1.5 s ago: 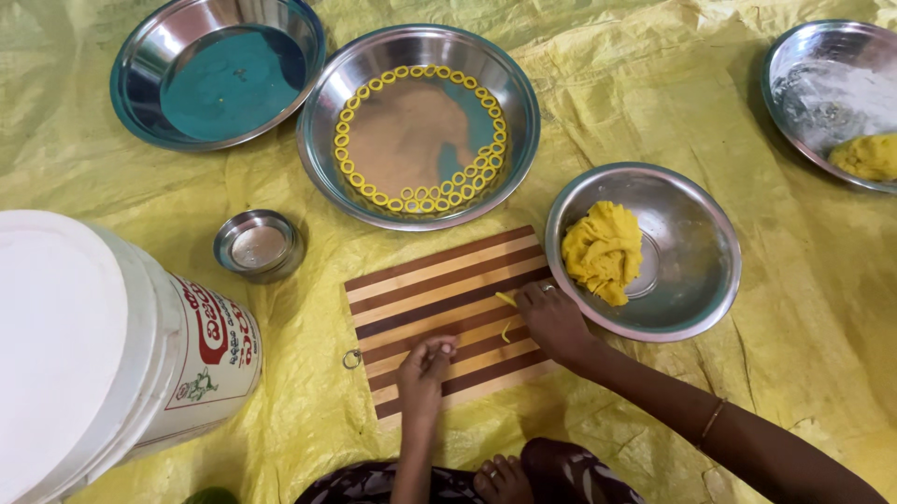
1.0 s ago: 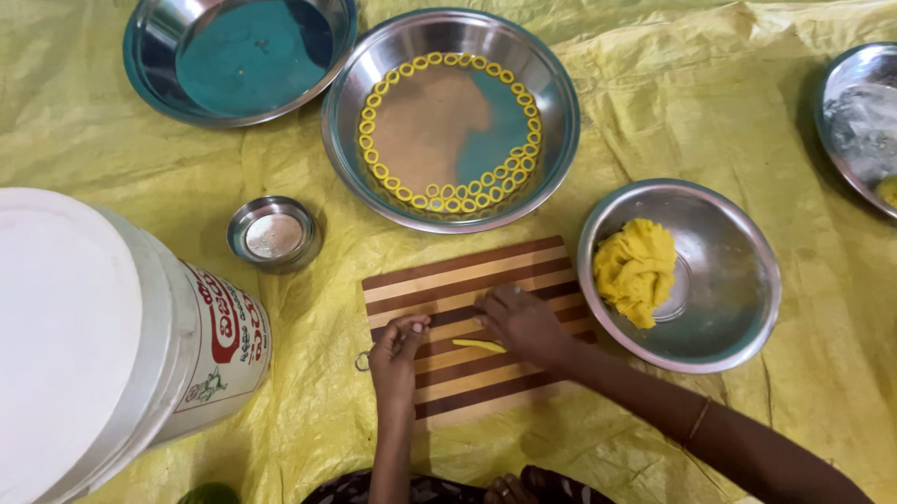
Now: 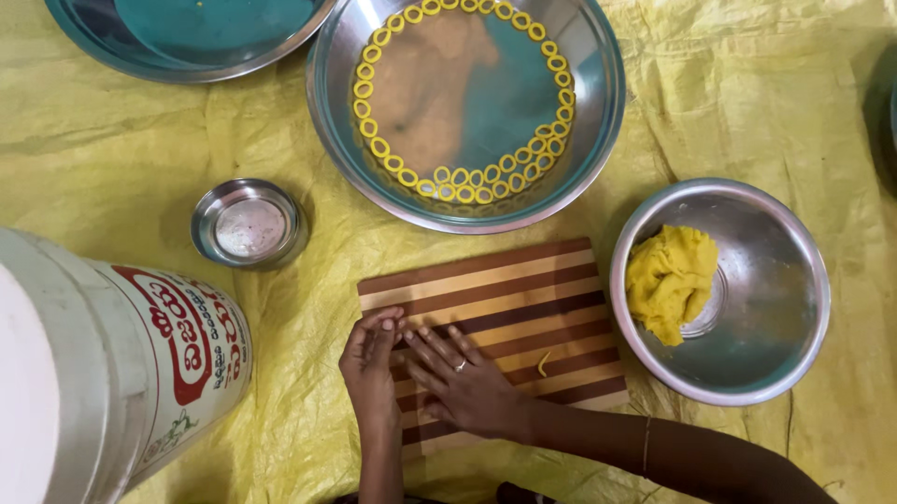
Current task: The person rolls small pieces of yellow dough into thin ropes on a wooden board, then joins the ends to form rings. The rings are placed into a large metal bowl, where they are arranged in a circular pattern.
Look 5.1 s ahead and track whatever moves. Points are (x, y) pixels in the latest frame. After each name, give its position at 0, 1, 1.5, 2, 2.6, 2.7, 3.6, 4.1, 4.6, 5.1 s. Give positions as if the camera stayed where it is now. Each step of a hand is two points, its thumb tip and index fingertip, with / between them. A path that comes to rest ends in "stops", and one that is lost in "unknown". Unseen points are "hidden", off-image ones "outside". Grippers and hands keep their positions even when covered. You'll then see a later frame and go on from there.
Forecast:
yellow dough rope: (494, 350) (494, 350) hidden hidden hidden hidden hidden (519, 288) (499, 323) (536, 317)
left hand: (388, 320)/(394, 312) (429, 331)/(418, 306) (440, 365)/(422, 301) (439, 365)/(419, 299) (437, 364)/(418, 299) (436, 362)/(417, 298) (439, 356)/(419, 294) (440, 352)/(418, 288) (437, 357)/(416, 292) (442, 368)/(421, 306)
right hand: (420, 407)/(407, 346) (511, 258)/(519, 236) (485, 306)/(499, 251) (490, 285)/(513, 236) (487, 282)/(502, 232) (449, 348)/(447, 295) (451, 318)/(456, 261) (520, 276)/(530, 247) (520, 318)/(506, 310) (421, 305)/(421, 251)

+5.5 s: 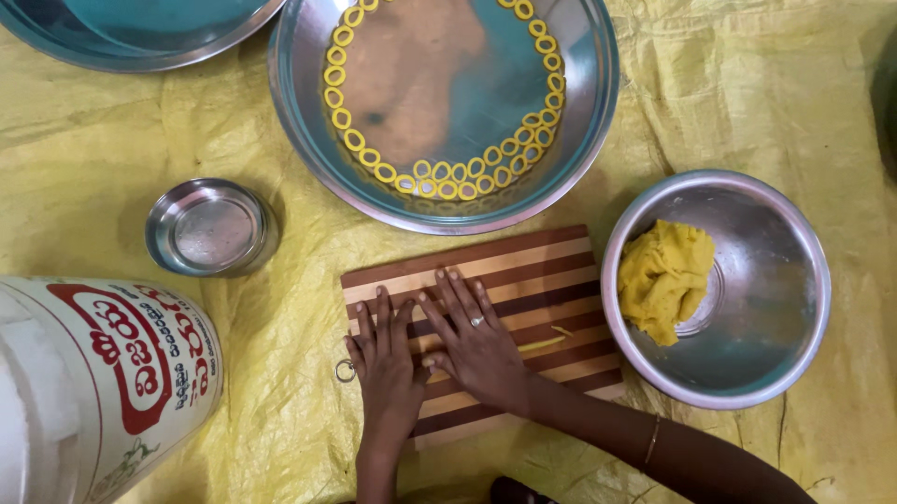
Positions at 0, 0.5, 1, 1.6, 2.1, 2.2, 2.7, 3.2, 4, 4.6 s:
yellow dough rope: (530, 346) (525, 319) (531, 351) (529, 337) (513, 330) (498, 339) (513, 333) (531, 351) (528, 332) (493, 340)
left hand: (435, 360)/(409, 295) (434, 363)/(412, 298) (416, 356)/(400, 297) (406, 356)/(397, 287) (400, 361)/(396, 294) (400, 360)/(396, 293) (403, 356)/(396, 293) (414, 349)/(398, 290) (400, 356)/(397, 288) (398, 353)/(395, 289)
right hand: (423, 361)/(423, 293) (407, 316)/(400, 252) (428, 377)/(422, 315) (426, 347)/(422, 286) (433, 293)/(434, 244) (465, 260)/(468, 219) (426, 294)/(438, 238) (431, 354)/(435, 288) (423, 318)/(425, 256) (484, 282)/(503, 225)

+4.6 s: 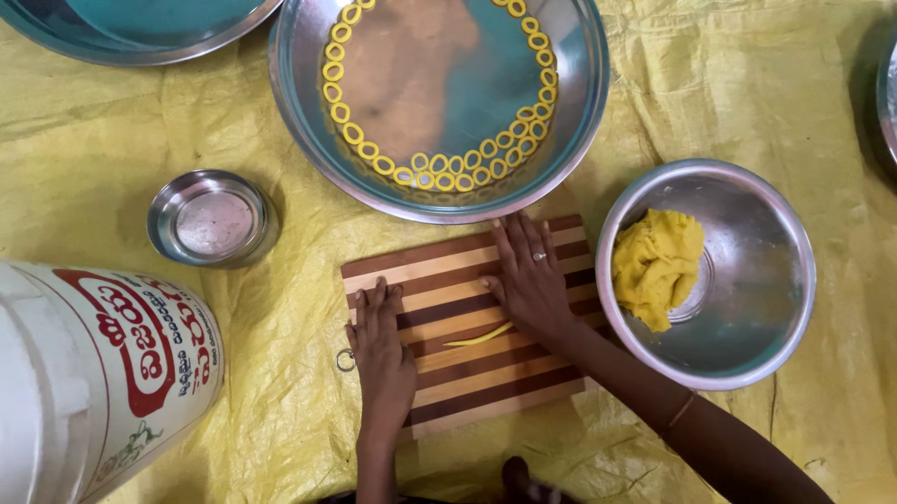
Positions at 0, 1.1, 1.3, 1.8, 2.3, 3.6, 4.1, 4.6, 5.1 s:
yellow dough rope: (491, 335) (484, 349) (486, 361) (477, 337) (521, 342) (483, 326) (491, 363) (477, 307) (485, 291)
left hand: (396, 350)/(393, 286) (395, 352)/(392, 285) (398, 350)/(394, 285) (403, 348)/(395, 285) (398, 352)/(394, 286) (396, 350)/(391, 283) (395, 347)/(394, 282) (393, 318)/(392, 265) (468, 306)/(480, 280)
right hand: (481, 278)/(498, 222) (460, 312)/(469, 254) (470, 335)/(476, 280) (431, 296)/(435, 238) (433, 365)/(431, 306) (476, 256)/(486, 209) (488, 332)/(493, 278) (521, 260)/(522, 247) (510, 292)/(514, 288)

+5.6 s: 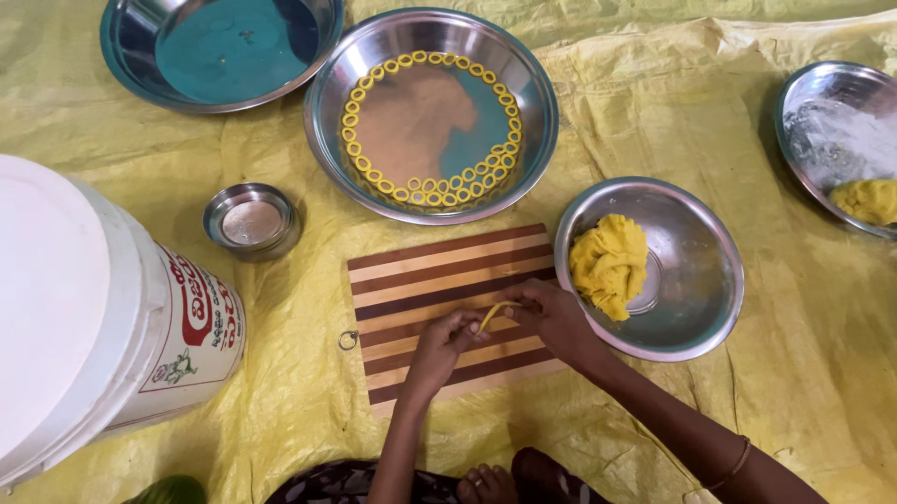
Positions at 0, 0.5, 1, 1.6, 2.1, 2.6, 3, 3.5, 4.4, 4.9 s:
yellow dough rope: (492, 311) (486, 313) (480, 319) (475, 324) (479, 328) (479, 331) (478, 332) (465, 305) stops
left hand: (477, 323)/(483, 319) (479, 324)/(483, 320) (484, 327)/(487, 313) (491, 330)/(485, 318) (483, 327)/(489, 325) (484, 333)/(488, 328) (487, 337)/(487, 330) (485, 322)/(485, 305) (493, 338)/(485, 323) (492, 336)/(484, 331)
right hand: (506, 312)/(503, 300) (513, 312)/(508, 304) (492, 324)/(503, 312) (500, 318)/(505, 305) (494, 328)/(487, 313) (492, 335)/(491, 325) (498, 334)/(498, 322) stops

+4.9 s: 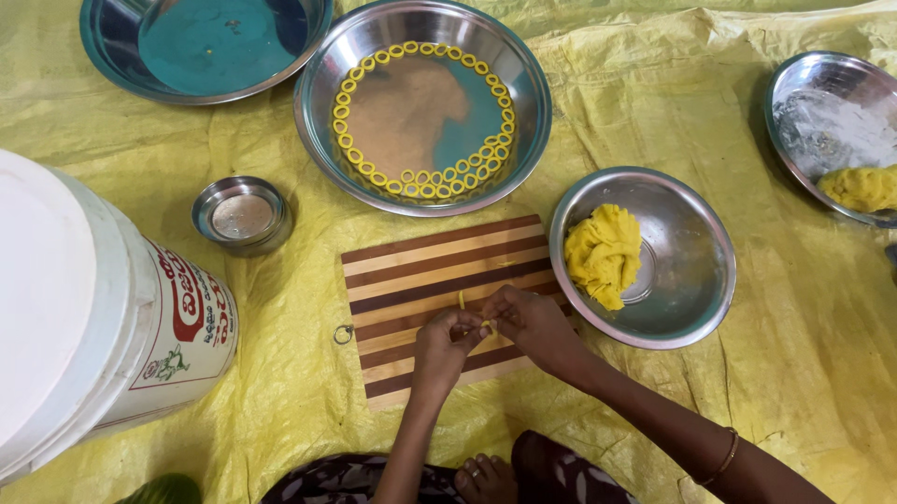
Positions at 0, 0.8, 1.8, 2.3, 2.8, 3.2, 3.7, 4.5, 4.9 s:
yellow dough rope: (461, 304) (462, 304) (462, 304) (461, 306) (461, 308) (469, 331) stops
yellow dough ring: (489, 326) (491, 324) (484, 328) (483, 330) (477, 326) (450, 226) (399, 167) (393, 173) (393, 173)
left hand: (487, 329)/(479, 324) (485, 324)/(489, 324) (481, 326)/(486, 331) (473, 345)/(476, 336) (463, 347)/(469, 341) (416, 337)/(415, 325) (435, 354)/(434, 343) (441, 354)/(439, 341) (444, 337)/(438, 325)
right hand: (495, 324)/(493, 313) (498, 324)/(500, 312) (493, 333)/(495, 315) (490, 338)/(490, 320) (484, 346)/(479, 326) (470, 253)/(467, 243) (423, 191)/(412, 185) (439, 197)/(414, 190) (459, 213)/(443, 198)

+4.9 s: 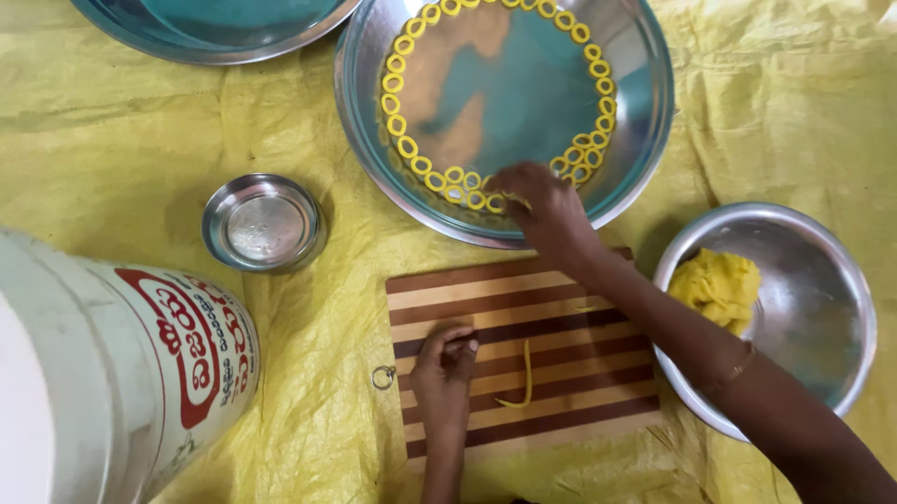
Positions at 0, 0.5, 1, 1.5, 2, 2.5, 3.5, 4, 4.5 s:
yellow dough rope: (527, 382) (515, 346) (549, 382) (560, 364) (555, 374) (540, 375) (550, 386) (535, 366) (539, 353)
left hand: (476, 341)/(471, 327) (503, 338)/(490, 329) (503, 334)/(503, 326) (506, 340)/(514, 334) (512, 336)/(516, 329) (509, 329)/(506, 301) (509, 338)/(507, 322) (495, 340)/(491, 327) (464, 329)/(468, 315)
right hand: (511, 207)/(495, 188) (562, 330)/(549, 320) (526, 353)/(522, 335) (556, 319)/(549, 305) (537, 335)/(529, 324) (525, 337)/(526, 320) (526, 348)/(526, 334) (515, 347)/(512, 333) (538, 335)/(531, 327)

